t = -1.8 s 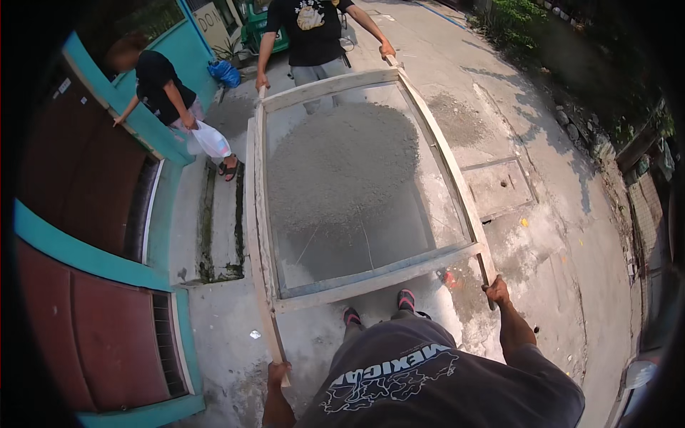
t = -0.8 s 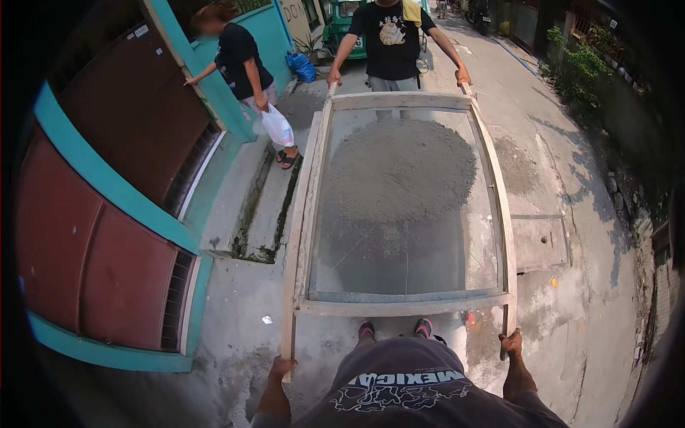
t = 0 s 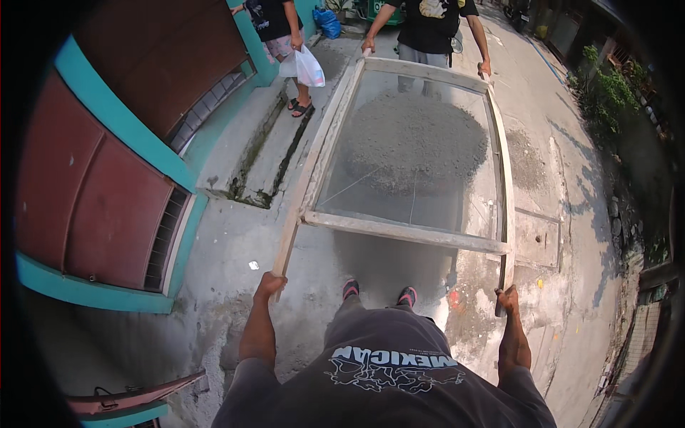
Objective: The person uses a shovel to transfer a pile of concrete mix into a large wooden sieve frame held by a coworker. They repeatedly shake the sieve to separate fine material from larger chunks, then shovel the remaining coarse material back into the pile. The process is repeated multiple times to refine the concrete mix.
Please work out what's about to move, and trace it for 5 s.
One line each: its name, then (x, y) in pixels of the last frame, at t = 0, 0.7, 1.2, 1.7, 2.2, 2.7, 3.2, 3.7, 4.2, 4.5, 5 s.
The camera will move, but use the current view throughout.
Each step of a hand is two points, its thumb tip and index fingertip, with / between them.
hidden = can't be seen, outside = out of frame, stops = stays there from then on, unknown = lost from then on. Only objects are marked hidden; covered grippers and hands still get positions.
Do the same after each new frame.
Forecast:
wooden-framed mesh sieve: (414, 141) (413, 105) (417, 168) (422, 114) (409, 156) (421, 125) (421, 147) (420, 137) (430, 134) (424, 109) (414, 158)
left hand: (285, 280)/(283, 281) (271, 199)/(270, 204) (284, 317)/(281, 316) (272, 216)/(272, 220) (279, 306)/(276, 303) (278, 239)/(277, 240) (278, 280)/(280, 281) (281, 262)/(282, 263) (286, 254)/(285, 257) (273, 215)/(273, 219) (276, 303)/(274, 304)
right hand: (498, 290)/(507, 290) (518, 216)/(527, 225) (491, 320)/(502, 320) (516, 238)/(523, 246) (490, 308)/(495, 309) (504, 258)/(515, 259) (491, 291)/(500, 290) (495, 269)/(505, 268) (501, 276)/(499, 280) (516, 232)/(517, 236) (483, 316)/(482, 319)

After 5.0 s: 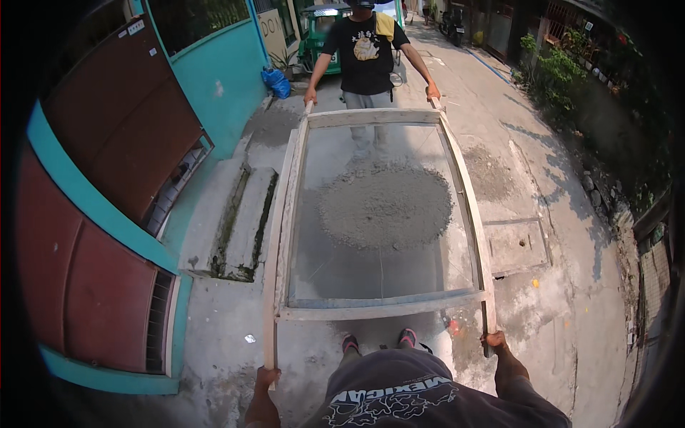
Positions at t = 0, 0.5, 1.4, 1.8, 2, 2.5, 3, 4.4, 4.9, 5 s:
wooden-framed mesh sieve: (379, 208) (371, 174) (373, 164) (386, 213) (385, 187) (376, 192) (370, 178) (387, 207) (367, 162) (370, 146)
left hand: (278, 371)/(276, 372) (261, 310)/(258, 311) (259, 293)/(255, 295) (285, 388)/(281, 386) (281, 338)/(279, 340) (268, 346)/(266, 345) (267, 323)/(264, 324) (277, 372)/(272, 368) (251, 290)/(248, 291) (239, 267)/(235, 268)
right hand: (484, 335)/(483, 338) (483, 275)/(485, 279) (491, 261)/(492, 265) (493, 348)/(493, 350) (494, 304)/(493, 308) (482, 310)/(483, 313) (480, 281)/(482, 285) (490, 325)/(492, 322) (486, 248)/(488, 252) (492, 226)/(495, 230)

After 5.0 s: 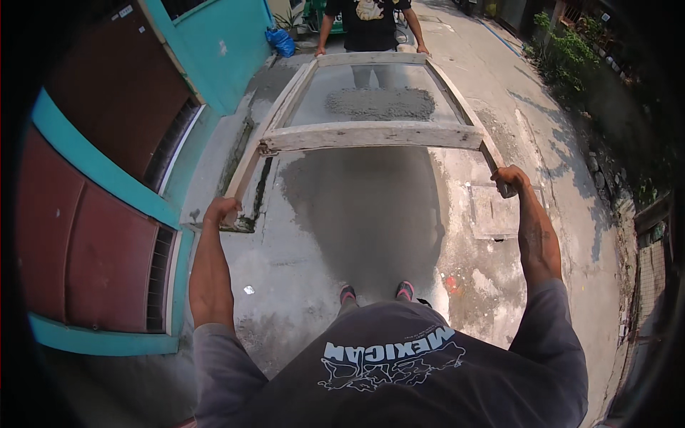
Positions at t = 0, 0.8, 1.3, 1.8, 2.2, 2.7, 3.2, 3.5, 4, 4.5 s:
wooden-framed mesh sieve: (370, 93) (376, 123) (377, 157) (370, 110) (377, 143) (390, 116) (375, 152) (374, 158) (367, 117) (376, 151)
left hand: (238, 213)/(234, 216) (264, 261)/(260, 262) (274, 324)/(270, 322) (263, 241)/(259, 242) (270, 298)/(266, 297) (267, 268)/(260, 268) (279, 315)/(269, 312) (285, 325)/(277, 323) (253, 256)/(246, 256) (288, 310)/(281, 308)
right hand: (491, 181)/(494, 186) (487, 229)/(489, 233) (486, 291)/(488, 291) (493, 207)/(494, 212) (483, 267)/(488, 266) (483, 232)/(484, 237) (484, 281)/(488, 277) (486, 289)/(487, 290) (483, 224)/(487, 228) (491, 274)/(492, 276)

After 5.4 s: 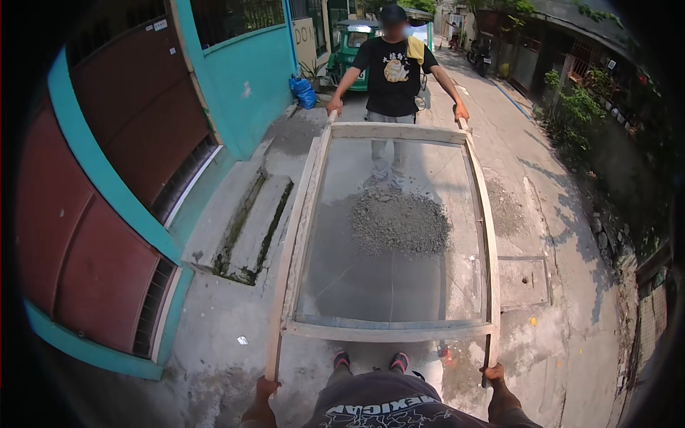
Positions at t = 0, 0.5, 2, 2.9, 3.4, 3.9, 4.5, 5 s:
wooden-framed mesh sieve: (394, 227) (378, 186) (392, 237) (400, 245) (393, 165) (393, 227) (384, 186) (358, 210)
left hand: (278, 382)/(270, 378) (261, 284)/(252, 281) (272, 389)/(265, 386) (274, 403)/(267, 400) (252, 260)/(244, 261) (277, 382)/(267, 379) (274, 280)/(268, 276) (240, 306)/(237, 302)
right hand: (481, 365)/(486, 365) (498, 270)/(501, 275) (482, 376)/(487, 371) (484, 390)/(492, 386) (496, 248)/(505, 252) (484, 367)/(490, 363) (494, 291)/(496, 296) (434, 363)/(438, 365)

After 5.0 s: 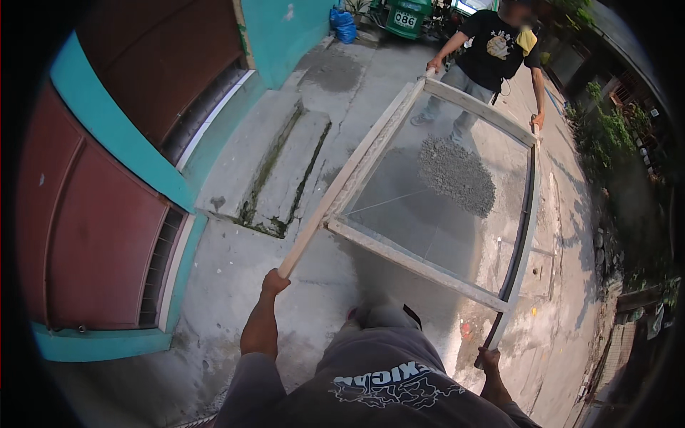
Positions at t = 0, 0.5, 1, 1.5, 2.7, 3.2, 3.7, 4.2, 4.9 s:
wooden-framed mesh sieve: (445, 189) (421, 130) (394, 113) (423, 126) (391, 51) (441, 81) (416, 98) (423, 163) (420, 214)
left hand: (288, 281)/(280, 275) (271, 204)/(264, 200) (248, 151)/(243, 149) (285, 151)/(282, 150) (268, 85)/(257, 95) (321, 145)/(315, 156) (265, 120)/(254, 121) (273, 238)/(267, 237) (267, 326)/(256, 319)
right hand: (482, 348)/(484, 349) (476, 274)/(477, 280) (415, 242)/(416, 248) (438, 238)/(444, 246) (399, 57)/(414, 61) (504, 120)/(519, 123) (441, 217)/(448, 223) (474, 310)/(480, 312) (454, 369)/(457, 369)

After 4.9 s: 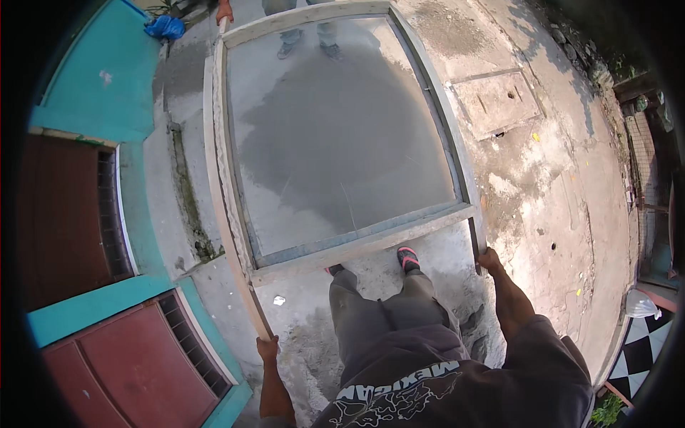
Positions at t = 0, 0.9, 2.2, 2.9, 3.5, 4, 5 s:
wooden-framed mesh sieve: (330, 126) (375, 160) (369, 145) stops
shovel with wooden shaft and D-handle: hidden hidden hidden hidden (433, 421) (433, 421) (445, 415)
left hand: (278, 337)/(267, 337) (349, 318)/(340, 317) (402, 311)/(403, 304) (391, 351)/(392, 349) (427, 362)/(425, 365) (451, 380)/(453, 378) (447, 413)/(429, 407)
right hand: (481, 260)/(485, 255) (495, 240)/(497, 238) (490, 254)/(425, 269) (460, 307)/(404, 313) (412, 339)/(406, 345) (444, 370)/(434, 366) (481, 425)/outside

